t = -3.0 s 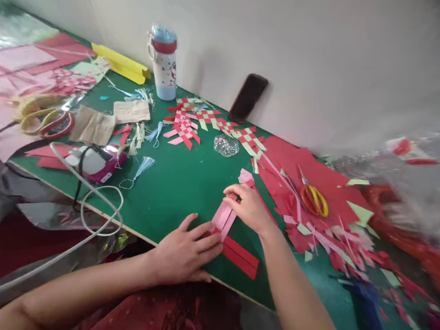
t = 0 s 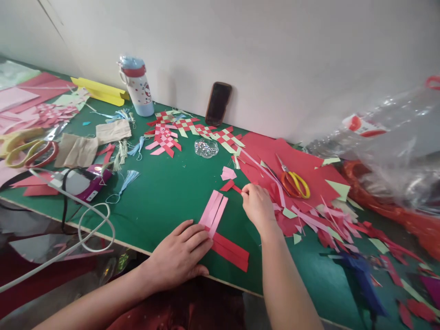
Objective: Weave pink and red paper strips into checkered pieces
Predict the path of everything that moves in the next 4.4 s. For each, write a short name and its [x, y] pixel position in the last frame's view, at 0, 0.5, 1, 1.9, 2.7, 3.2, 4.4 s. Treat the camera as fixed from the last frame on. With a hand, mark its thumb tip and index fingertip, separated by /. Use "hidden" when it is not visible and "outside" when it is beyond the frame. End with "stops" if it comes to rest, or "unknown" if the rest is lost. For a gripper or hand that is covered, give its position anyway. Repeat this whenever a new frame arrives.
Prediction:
folded red paper strip: [238, 190] [261, 193] [267, 189] [220, 216] [210, 211] [218, 199] [219, 198]
right hand: [245, 193]/[242, 194] [262, 187]/[267, 178] [269, 184]/[269, 180] [225, 217]/[224, 218] [218, 214]/[218, 217] [228, 203]/[227, 205] [233, 200]/[232, 203]

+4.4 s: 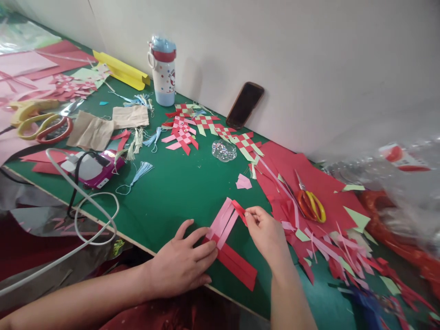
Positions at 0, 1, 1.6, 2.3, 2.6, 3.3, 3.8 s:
folded red paper strip: [241, 213] [243, 215] [241, 218] [248, 208] [248, 208] [248, 208] [246, 202]
right hand: [247, 213]/[245, 215] [243, 205]/[241, 207] [244, 206]/[242, 207] [223, 199]/[227, 204] [228, 221]/[228, 223] [222, 243]/[217, 240] [250, 204]/[250, 210]

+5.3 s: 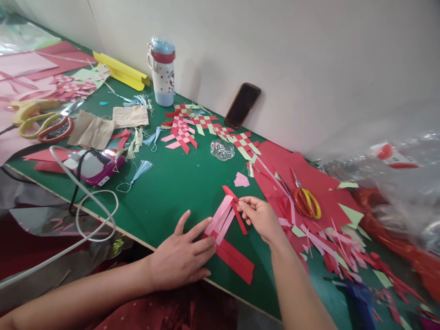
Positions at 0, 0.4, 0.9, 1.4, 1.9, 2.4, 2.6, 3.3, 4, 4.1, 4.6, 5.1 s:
folded red paper strip: [236, 205] [235, 198] [230, 199] [227, 209] [229, 216] [229, 230] [231, 228] [226, 235] [218, 229] [219, 230] [232, 242] [230, 249]
pink and red paper strip weave: [219, 230] [219, 232] [219, 232] [219, 232] [219, 232] [219, 232] [219, 232] [219, 232] [221, 221] [221, 221] [222, 233] [220, 234]
right hand: [239, 202]/[238, 205] [239, 199]/[240, 203] [235, 204]/[236, 207] [237, 212]/[236, 217] [241, 222]/[238, 218] [239, 242]/[237, 237] [237, 238]/[237, 224] [236, 243]/[228, 237] [222, 245]/[214, 232] [221, 246]/[214, 232] [239, 248]/[233, 230] [232, 244]/[230, 233]

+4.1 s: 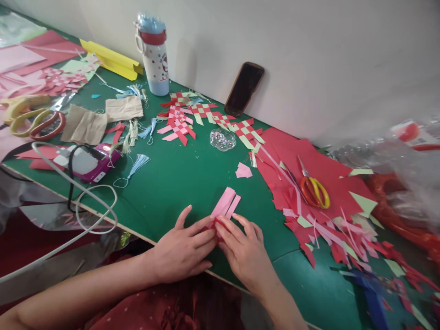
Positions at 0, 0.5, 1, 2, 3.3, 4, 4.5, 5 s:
folded red paper strip: [217, 225] [229, 232] [226, 232] [225, 229] [227, 229] [217, 248] [207, 246] [207, 245]
pink and red paper strip weave: [222, 214] [223, 226] [221, 227] [223, 222] [226, 217] [227, 224] stops
left hand: [211, 263]/[218, 241] [212, 264]/[218, 240] [210, 265]/[218, 241] [212, 263]/[218, 242] [218, 231]/[222, 224] [224, 225]/[222, 232] [217, 229]/[221, 227] [214, 232]/[220, 227]
right hand: [223, 239]/[215, 225] [241, 241]/[235, 223] [234, 237]/[231, 226] [236, 233]/[228, 229] [232, 233]/[234, 234] [246, 192]/[242, 191] [236, 194]/[234, 197] [238, 196]/[235, 201]

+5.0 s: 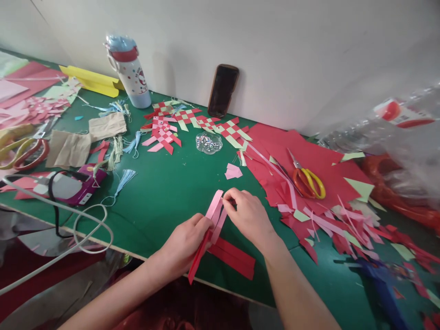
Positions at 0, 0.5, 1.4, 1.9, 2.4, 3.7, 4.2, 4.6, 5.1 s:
folded red paper strip: [199, 254] [200, 253] [226, 258] [223, 243] [235, 242] [237, 239] [227, 235] [230, 228] [221, 230]
pink and red paper strip weave: [217, 228] [216, 230] [217, 228] [218, 225] [216, 236] [217, 235] [217, 242] [218, 246] [218, 238]
left hand: [205, 240]/[212, 233] [206, 238]/[210, 234] [203, 236]/[214, 227] [205, 228]/[212, 228] [205, 230]/[214, 225] [210, 228]/[218, 227] [212, 230]/[216, 229] [213, 230]/[217, 223] [206, 223]/[211, 228]
right hand: [227, 199]/[225, 204] [231, 213]/[226, 215] [233, 259]/[223, 253] [234, 265]/[228, 270] [224, 274]/[213, 272] [224, 272]/[214, 267] [234, 235]/[232, 233] [225, 226]/[222, 221] [242, 234]/[235, 218]

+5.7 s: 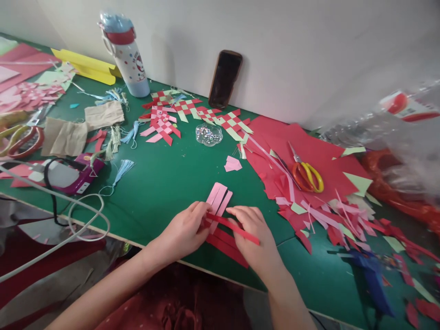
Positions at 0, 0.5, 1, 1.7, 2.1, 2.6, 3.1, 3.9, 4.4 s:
folded red paper strip: [233, 227] [236, 233] [227, 230] [218, 226] [225, 227] [211, 239] [211, 239] [214, 224] [218, 218]
left hand: [207, 224]/[212, 213] [209, 226]/[215, 218] [209, 226]/[215, 216] [208, 224]/[217, 219] [209, 219]/[212, 220] [209, 221]/[215, 220] [209, 221]/[218, 217] [211, 221]/[217, 217] [210, 221]/[212, 229]
right hand: [234, 218]/[227, 211] [259, 231]/[243, 220] [234, 232]/[234, 223] [226, 227]/[225, 230] [239, 209]/[232, 200] [227, 218]/[229, 212] [227, 226]/[225, 227] [229, 221]/[223, 214] [234, 198]/[230, 193]

